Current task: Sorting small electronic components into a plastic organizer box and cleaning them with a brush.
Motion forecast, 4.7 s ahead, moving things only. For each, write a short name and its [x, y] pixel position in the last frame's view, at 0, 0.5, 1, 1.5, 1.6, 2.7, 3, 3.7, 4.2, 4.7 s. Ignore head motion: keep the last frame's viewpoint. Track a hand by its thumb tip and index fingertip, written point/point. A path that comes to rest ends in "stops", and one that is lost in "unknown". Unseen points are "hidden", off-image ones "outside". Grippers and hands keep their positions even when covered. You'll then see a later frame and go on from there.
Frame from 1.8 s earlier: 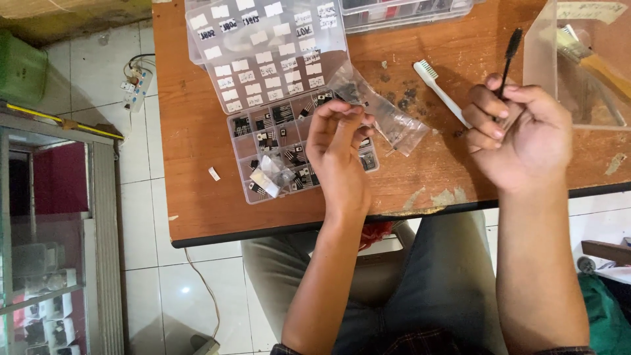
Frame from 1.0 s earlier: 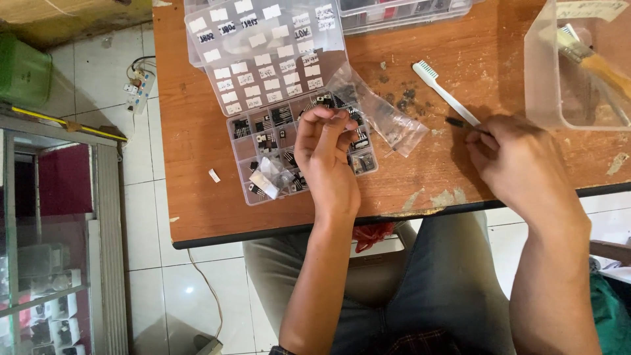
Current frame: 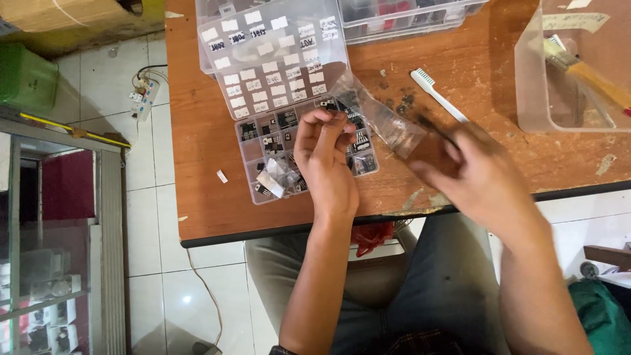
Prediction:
black spoolie brush: [441, 135] [401, 97] [404, 114] [432, 94] [445, 98] [439, 192] [425, 196] [379, 229] [219, 204] [174, 162]
small clear plastic bag: [381, 117] [374, 103] [378, 108] [398, 88] stops
tiny electronic component: hidden hidden hidden [363, 114] [367, 110] [372, 176] [355, 187] [294, 225] [167, 186] [104, 162]
left hand: [338, 119]/[330, 123] [334, 121]/[324, 125] [333, 124]/[324, 130] [351, 119]/[338, 117] [357, 113]/[338, 117] [356, 202]/[298, 225] [337, 211]/[285, 238] [280, 258]/[237, 278] [156, 218]/[140, 252] [93, 199]/[85, 240]
right hand: [415, 172]/[442, 160] [394, 137]/[407, 128] [406, 154]/[406, 139] [430, 126]/[432, 110] [463, 115]/[435, 135] [464, 227]/[451, 182] [464, 233]/[445, 190] [416, 252]/[398, 227] [264, 231]/[235, 192] [221, 186]/[192, 150]

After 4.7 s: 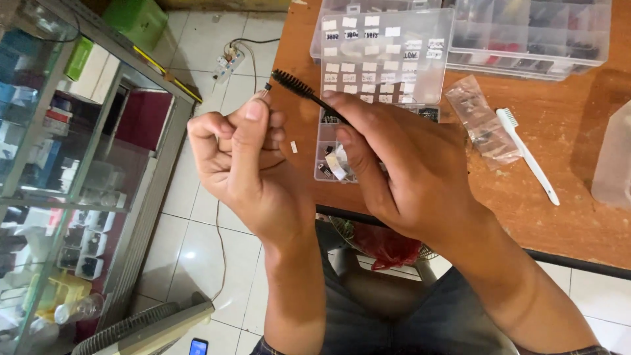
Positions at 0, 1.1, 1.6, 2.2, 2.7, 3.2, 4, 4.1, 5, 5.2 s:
black spoolie brush: [320, 103] outside outside outside outside outside outside outside outside outside
tiny electronic component: [267, 88] outside outside outside outside outside outside outside outside outside
left hand: [251, 112]/[231, 140] outside outside outside outside outside outside outside outside outside
right hand: [347, 131]/[334, 98] [432, 26]/outside outside outside outside outside outside outside outside outside

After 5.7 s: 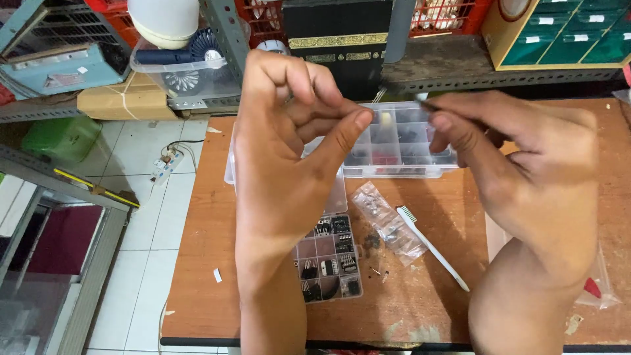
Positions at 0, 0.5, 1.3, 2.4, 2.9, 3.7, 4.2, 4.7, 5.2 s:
black spoolie brush: [424, 105] [409, 118] [405, 122] [418, 211] [421, 235] stops
tiny electronic component: [373, 110] [369, 112] [365, 116] [343, 222] [338, 262] [329, 267] [354, 273] [393, 277] [401, 278]
left hand: [367, 116]/[312, 101] [362, 116]/[303, 128] [359, 118]/[298, 140] [335, 231]/[331, 215] [334, 263]/[331, 251] [326, 274]/[322, 265] [352, 279]/[347, 271] [390, 282]/[374, 271] [398, 284]/[386, 273]
right hand: [438, 110]/[429, 110] [429, 135]/[425, 120] [414, 140]/[423, 126] [432, 226]/[435, 217] [385, 285]/[373, 276] [387, 291]/[388, 286] [413, 296]/[400, 286] [405, 281]/[404, 268] [399, 281]/[404, 273]

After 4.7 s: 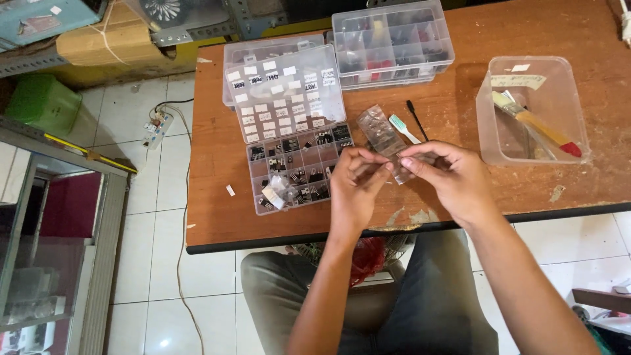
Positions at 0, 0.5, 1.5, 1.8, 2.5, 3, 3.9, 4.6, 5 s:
tiny electronic component: [393, 163] [401, 163] [355, 143] [354, 151] [383, 159] [392, 165] [389, 162] [374, 155] [372, 154]
left hand: [390, 168]/[376, 161] [398, 170]/[387, 161] [353, 146]/[351, 140] [353, 153]/[352, 146] [380, 162]/[379, 153] [389, 167]/[386, 155] [389, 167]/[377, 153] [372, 161]/[364, 152] [372, 159]/[365, 152]
right hand: [404, 162]/[403, 153] [399, 164]/[403, 158] [380, 183]/[378, 174] [376, 183]/[376, 180] [400, 175]/[393, 169] [400, 174]/[396, 169] [393, 170]/[385, 155] [395, 178]/[385, 170] [390, 191]/[387, 185]

